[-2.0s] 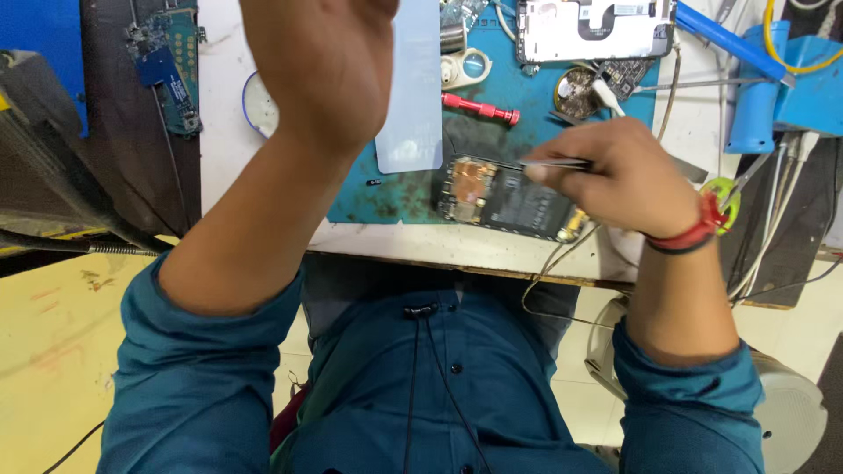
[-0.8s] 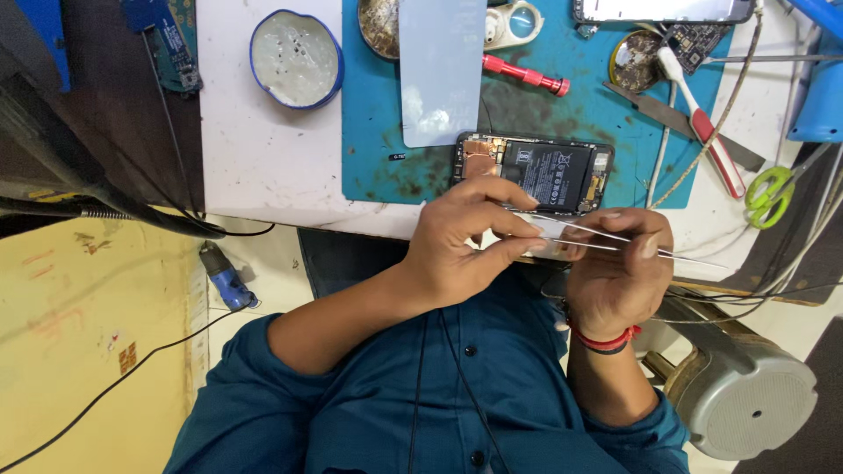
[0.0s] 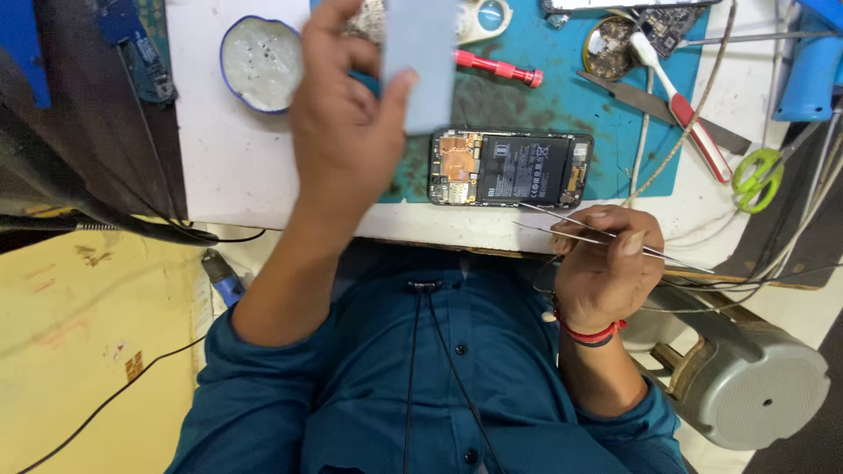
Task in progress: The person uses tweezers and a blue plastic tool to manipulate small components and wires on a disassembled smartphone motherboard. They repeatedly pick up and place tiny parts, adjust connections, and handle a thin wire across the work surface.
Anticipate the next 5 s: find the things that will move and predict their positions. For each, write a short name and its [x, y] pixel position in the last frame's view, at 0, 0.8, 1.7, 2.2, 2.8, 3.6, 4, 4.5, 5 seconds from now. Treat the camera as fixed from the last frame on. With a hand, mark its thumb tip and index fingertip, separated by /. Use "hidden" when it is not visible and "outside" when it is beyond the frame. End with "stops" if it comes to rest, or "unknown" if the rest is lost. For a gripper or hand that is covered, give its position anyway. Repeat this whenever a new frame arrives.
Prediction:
metal tweezers: [613, 241] [618, 200] [564, 205] [524, 219] [541, 229] [592, 181] [612, 156] [610, 161] [597, 176]
opened smartphone: [510, 169] [505, 176] [498, 176] stops
pale blue plastic panel: [420, 46] [264, 28] stops
left hand: [400, 72]/[327, 1] [426, 145]/[360, 56] [481, 229]/[476, 117] [490, 229]/[478, 117] [485, 231]/[474, 139] [483, 231]/[473, 148] [485, 231]/[473, 153] [485, 228]/[474, 152] [484, 220]/[468, 150]
right hand: [639, 237]/[598, 225] [590, 192]/[609, 174] [523, 176]/[538, 164] [503, 197]/[501, 183] [517, 208]/[532, 193] [544, 173]/[556, 154] [556, 161]/[561, 144] [552, 168]/[558, 147] [549, 165]/[561, 145]

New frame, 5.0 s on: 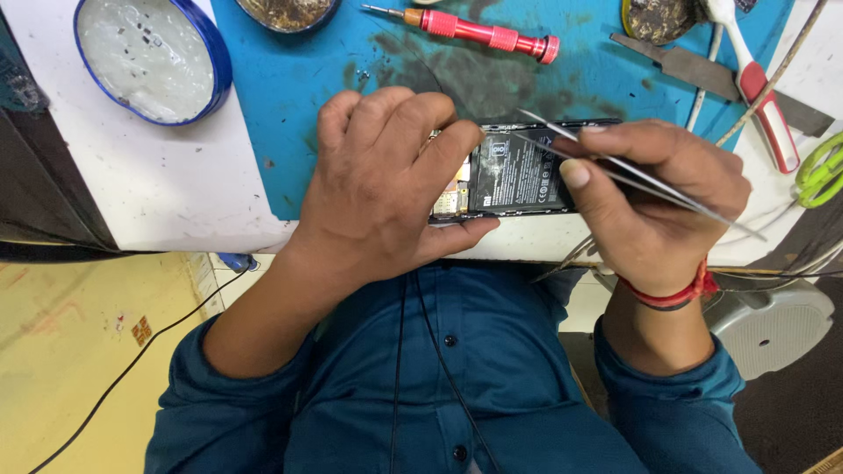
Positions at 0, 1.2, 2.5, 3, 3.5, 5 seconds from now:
tiny white piece: hidden hidden hidden hidden [507, 132] [514, 96]
right hand: [573, 157]/[592, 130] [553, 158]/[576, 132] [564, 163]/[586, 129] [554, 164]/[573, 136] [555, 164]/[573, 135] [573, 132]/[595, 125]

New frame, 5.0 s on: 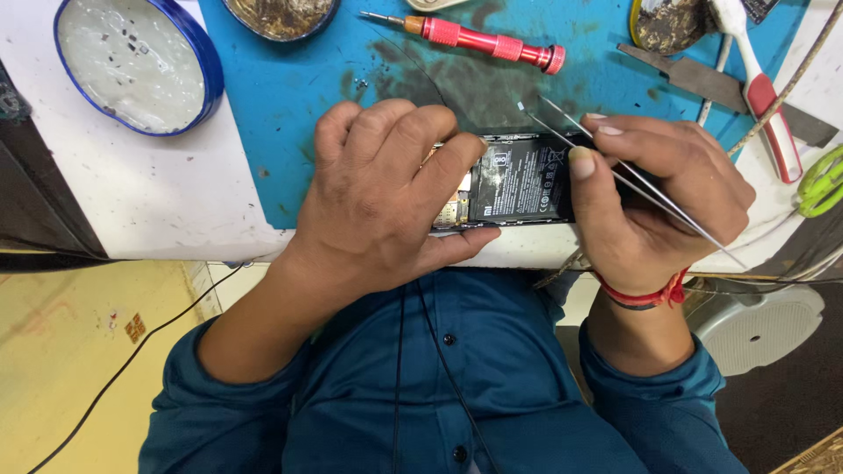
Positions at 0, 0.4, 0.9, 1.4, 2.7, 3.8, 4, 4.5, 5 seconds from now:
metal tweezers: [636, 184] [623, 190] [619, 181] [621, 185] [643, 188] [649, 199] [635, 204] [578, 238] [635, 213]
opened smartphone: [495, 180] [497, 177] [495, 172] [496, 173] [502, 185] [510, 200] [508, 201] [511, 199] [507, 205]
left hand: [489, 232]/[468, 145] [488, 228]/[470, 140] [489, 225]/[472, 138] [492, 227]/[475, 136] [490, 235]/[482, 142] [489, 244]/[474, 179] [485, 245]/[471, 179] [482, 243]/[472, 175] [482, 249]/[470, 182]
right hand: [581, 142]/[603, 135] [558, 179]/[585, 154] [551, 178]/[573, 146] [552, 182]/[574, 152] [565, 170]/[595, 154] [575, 177]/[598, 167] [569, 184]/[587, 170] [539, 212]/[554, 210] [567, 187]/[591, 180]

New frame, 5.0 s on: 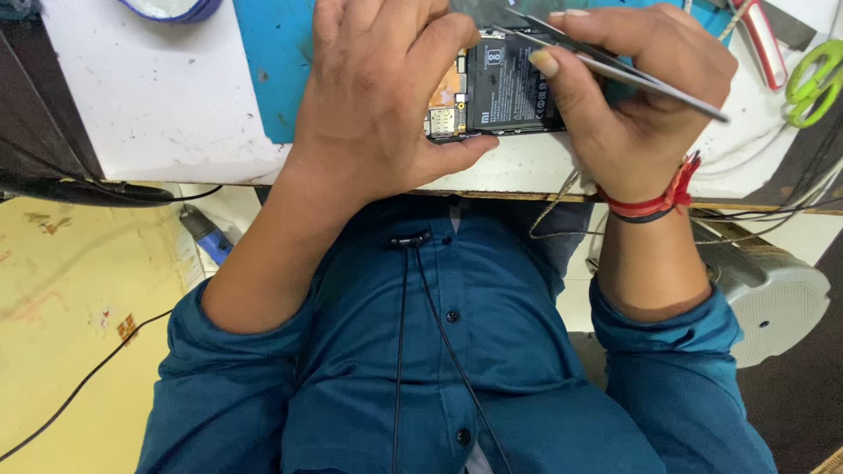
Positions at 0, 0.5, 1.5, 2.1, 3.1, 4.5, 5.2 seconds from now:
metal tweezers: [613, 68] [604, 61] [593, 107] [580, 108] [614, 47] [706, 145] [624, 216]
opened smartphone: [495, 83] [486, 82] [489, 77] [489, 78] [489, 82] [515, 97] [515, 97]
tiny dark phone component: hidden hidden hidden hidden hidden [525, 183] [525, 214]
left hand: [476, 146]/[459, 49] [477, 142]/[456, 46] [478, 137]/[458, 44] [476, 138]/[461, 45] [480, 139]/[460, 43] [520, 207]/[533, 185] [528, 247]/[521, 234]
right hand: [549, 60]/[569, 37] [553, 66]/[553, 30] [550, 83]/[570, 65] [540, 81]/[556, 67] [561, 56]/[558, 28] [645, 134]/[636, 133] [567, 219]/[580, 191]

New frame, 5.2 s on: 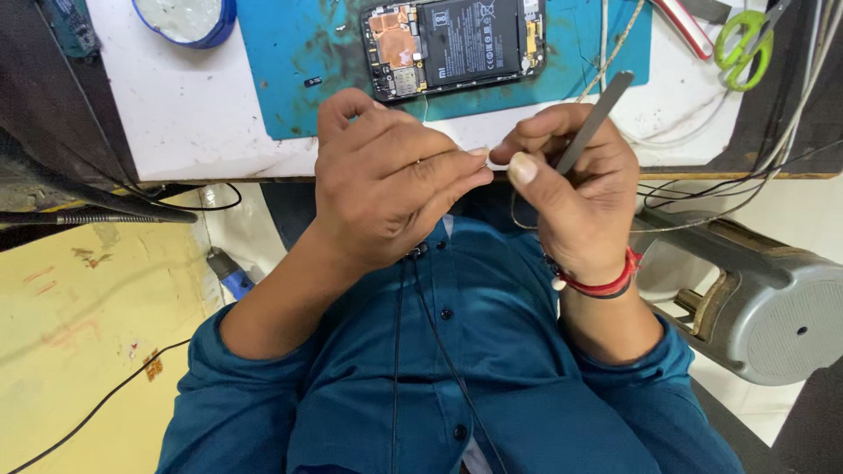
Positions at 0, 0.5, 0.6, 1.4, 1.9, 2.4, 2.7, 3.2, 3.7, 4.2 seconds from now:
metal tweezers: [573, 151] [562, 147] [569, 147] [515, 104] [484, 151] [453, 196] [403, 138] [405, 126] [414, 130] [422, 131]
opened smartphone: [454, 43] [454, 43] [454, 43] [448, 23] [450, 30] stops
tiny dark phone component: [489, 159] [479, 173] [481, 170] [483, 123] [485, 97] [485, 97] [485, 97] hidden hidden hidden
left hand: [489, 181]/[475, 160] [486, 185]/[476, 163] [483, 183]/[474, 157] [430, 88]/[398, 10] [447, 169]/[466, 129] [433, 206]/[446, 173] [409, 151]/[410, 122] [405, 139]/[406, 107] [419, 143]/[416, 115] [425, 147]/[421, 121]
right hand: [524, 159]/[534, 136] [494, 171]/[527, 145] [497, 170]/[532, 145] [494, 96]/[505, 95] [494, 168]/[488, 141] [465, 209]/[464, 185] [521, 107]/[542, 94] [492, 83]/[514, 80] [489, 79]/[512, 80] [488, 71]/[510, 79]

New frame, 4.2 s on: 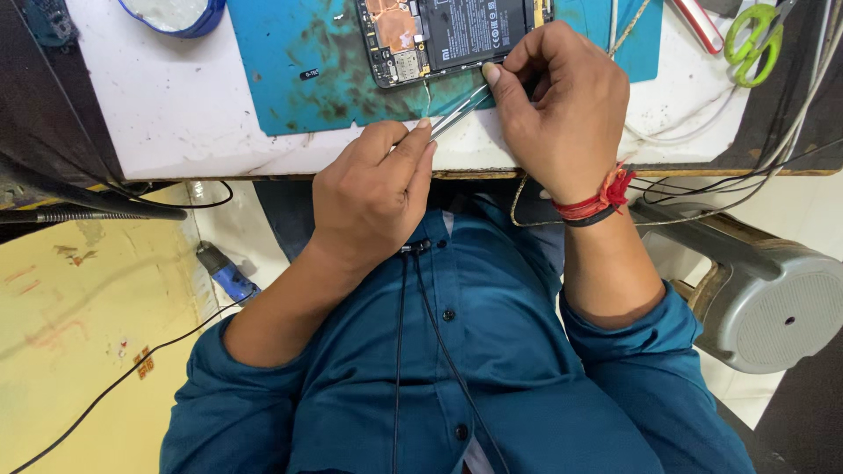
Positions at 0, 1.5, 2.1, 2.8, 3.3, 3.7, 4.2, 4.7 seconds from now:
metal tweezers: [429, 133] [430, 136] [416, 138] [383, 115] [377, 109] [386, 110] [387, 109] [418, 114]
left hand: [433, 149]/[429, 122] [434, 150]/[431, 134] [420, 147]/[417, 126] [384, 125]/[381, 100] [379, 120]/[374, 101] [388, 120]/[382, 92] [390, 120]/[386, 92] [423, 124]/[421, 100]
right hand: [497, 69]/[521, 78] [503, 65]/[523, 72] [494, 94]/[508, 80] [513, 86]/[515, 70] [488, 83]/[499, 80] [505, 85]/[514, 73] [502, 89]/[495, 78] [504, 75]/[531, 69]

